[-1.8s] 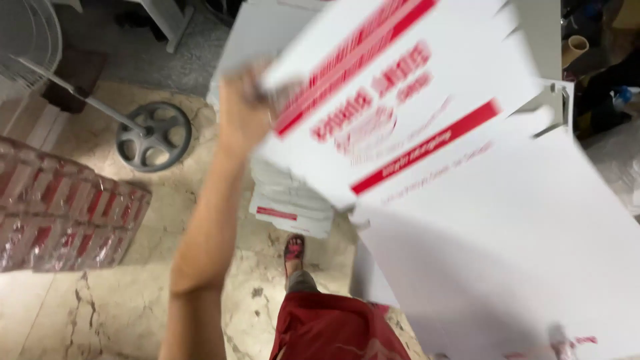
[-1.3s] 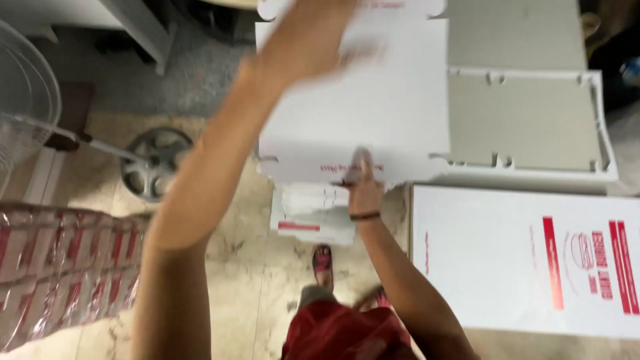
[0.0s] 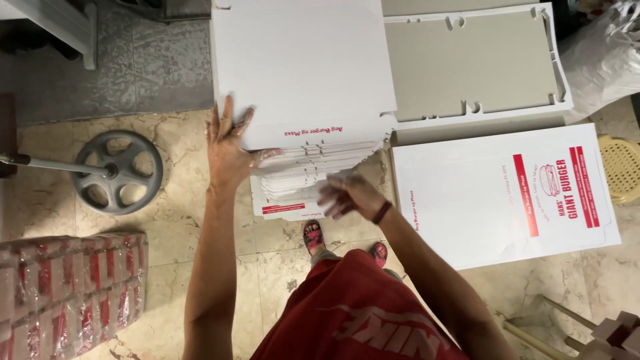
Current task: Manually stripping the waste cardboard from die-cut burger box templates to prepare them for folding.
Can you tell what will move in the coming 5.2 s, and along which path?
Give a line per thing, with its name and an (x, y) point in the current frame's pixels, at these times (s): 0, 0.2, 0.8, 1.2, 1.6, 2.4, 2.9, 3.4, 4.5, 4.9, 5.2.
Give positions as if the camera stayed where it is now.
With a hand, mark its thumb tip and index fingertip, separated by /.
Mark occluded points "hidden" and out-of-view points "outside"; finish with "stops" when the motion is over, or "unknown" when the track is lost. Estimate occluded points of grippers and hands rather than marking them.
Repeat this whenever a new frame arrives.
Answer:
die-cut burger box sheets: (505, 195) (505, 195) (491, 197) (473, 189) (471, 193) (489, 193) (488, 197) (486, 194) (506, 200) (492, 208) (471, 210)
left hand: (286, 152)/(257, 107) (283, 157)/(260, 112) (422, 251)/(400, 242) (415, 247)/(396, 237) (417, 245)/(398, 236) (415, 244)/(397, 237) (455, 243)/(435, 235) (470, 253)/(468, 236) (416, 264)/(399, 254) (429, 273)/(408, 265) (594, 223)/(569, 184)
right hand: (325, 172)/(318, 190) (391, 230)/(386, 242) (560, 294)/(555, 295) (607, 239)/(608, 235) (599, 228)/(601, 226) (607, 229)/(609, 230) (601, 228)/(601, 229) (634, 244)/(590, 261) (631, 239)/(618, 233) (609, 245)/(597, 241) (615, 245)/(598, 241)

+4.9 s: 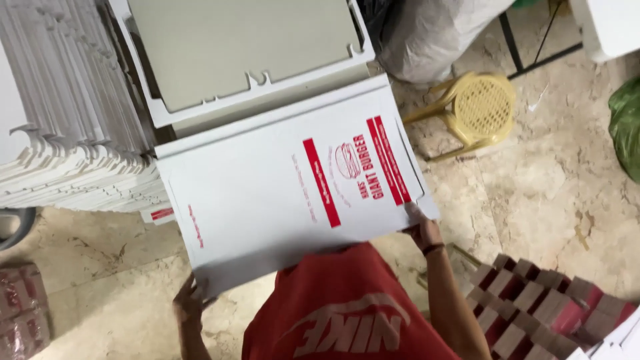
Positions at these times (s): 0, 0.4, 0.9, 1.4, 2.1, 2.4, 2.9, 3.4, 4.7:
die-cut burger box sheets: (298, 188) (297, 189) (296, 187) (294, 183) (294, 183) (287, 177) (292, 182) (298, 189) (304, 179)
left hand: (204, 279)/(189, 272) (364, 193)/(338, 155) (386, 177)/(363, 138) (359, 125)/(348, 94) (362, 125)/(356, 96) (371, 151)/(366, 124) (364, 150)/(368, 126) (313, 223)/(327, 198) (312, 228)/(346, 218)
right hand: (410, 207)/(408, 203) (420, 205)/(413, 202) (403, 213)/(406, 241) (425, 188)/(413, 188) (396, 111)/(401, 124) (376, 125)/(400, 130) (377, 120)/(391, 126) (445, 190)/(445, 192) (334, 239)/(336, 242)

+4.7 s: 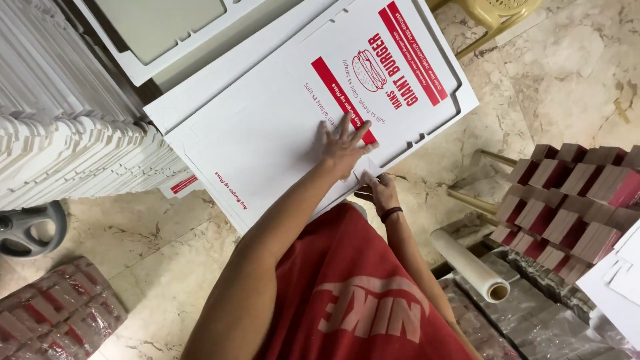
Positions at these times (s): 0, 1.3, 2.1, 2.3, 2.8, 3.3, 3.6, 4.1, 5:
die-cut burger box sheets: (320, 115) (314, 119) (322, 125) (319, 133) (314, 141) (309, 138) (312, 140) (313, 142) (402, 192)
left hand: (342, 166)/(377, 146) (342, 175)/(360, 147) (316, 193)/(322, 164) (264, 233)/(276, 196) (253, 228)/(274, 194) (248, 209)/(268, 185) (239, 213)/(262, 173) (247, 154)/(238, 121) (250, 48)/outside
right hand: (366, 173)/(368, 175) (355, 171)/(358, 192) (364, 172)/(358, 185) (342, 194)/(335, 208) (267, 243)/(274, 250) (265, 243)/(270, 243) (250, 245)/(248, 263) (242, 257)/(259, 239) (439, 325)/(449, 291)

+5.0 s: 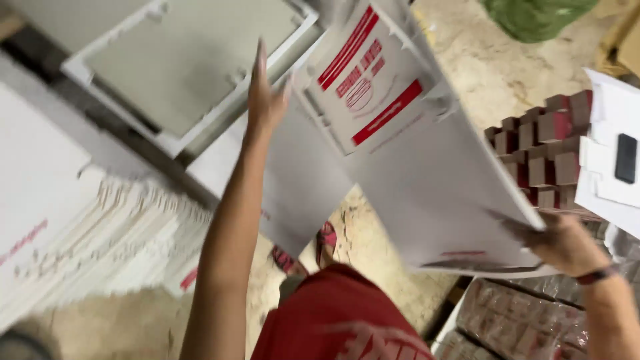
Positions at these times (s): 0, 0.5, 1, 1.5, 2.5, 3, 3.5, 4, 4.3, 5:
die-cut burger box sheets: (425, 150) (435, 134) (453, 84) (447, 67) (439, 58) (439, 61) (378, 109) (331, 131) (323, 148) (324, 136)
left hand: (293, 71)/(263, 44) (295, 67)/(294, 45) (318, 42)/(277, 0) (292, 57)/(284, 35) (313, 50)/(257, 27) (308, 48)/(296, 37) (263, 199)/(249, 199) (269, 194)/(231, 204) (288, 246)/(285, 258) (361, 138)/(324, 139)
right hand: (507, 234)/(499, 205) (576, 180)/(564, 177) (583, 107)/(571, 106) (599, 80)/(569, 79) (638, 64)/(599, 67) unknown

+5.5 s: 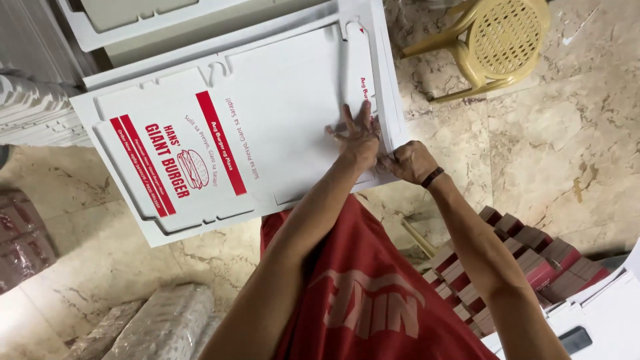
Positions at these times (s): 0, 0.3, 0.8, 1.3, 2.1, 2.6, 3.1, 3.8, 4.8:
die-cut burger box sheets: (240, 135) (238, 134) (234, 137) (241, 136) (261, 129) (289, 123) (287, 127) (287, 129) (299, 124)
left hand: (367, 161)/(376, 120) (370, 159)/(381, 120) (368, 155)/(379, 122) (358, 168)/(377, 127) (352, 140)/(360, 129) (247, 203)/(262, 162) (257, 190)/(269, 151) (247, 190)/(280, 196) (235, 195)/(250, 174)
right hand: (385, 163)/(402, 168) (389, 158)/(403, 170) (391, 158)/(393, 167) (384, 170)/(377, 168) (388, 170)/(384, 169) (263, 200)/(255, 218) (273, 201)/(259, 222) (266, 197)/(263, 210) (265, 201)/(269, 199)

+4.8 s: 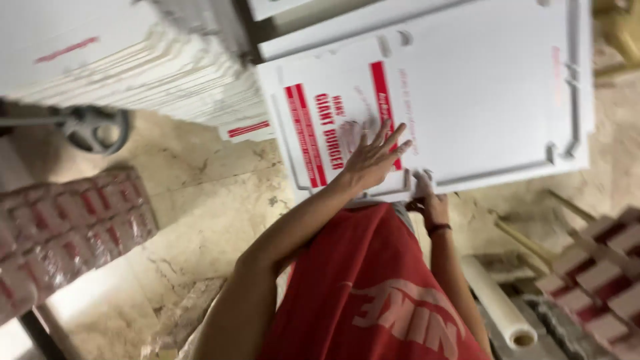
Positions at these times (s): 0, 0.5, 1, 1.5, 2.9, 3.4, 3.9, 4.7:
die-cut burger box sheets: (420, 105) (392, 112) (399, 109) (399, 109) (399, 109) (399, 109) (399, 109) hidden
white cardboard waste frame: hidden (397, 109) (407, 109) (420, 107) outside outside outside outside
left hand: (387, 168)/(409, 145) (298, 163)/(285, 158) (302, 166)/(287, 164) (297, 154)/(284, 157) outside outside outside outside
right hand: (420, 175)/(415, 175) (573, 136)/(604, 138) (571, 130)/(580, 128) (582, 93)/(587, 99) outside outside outside outside

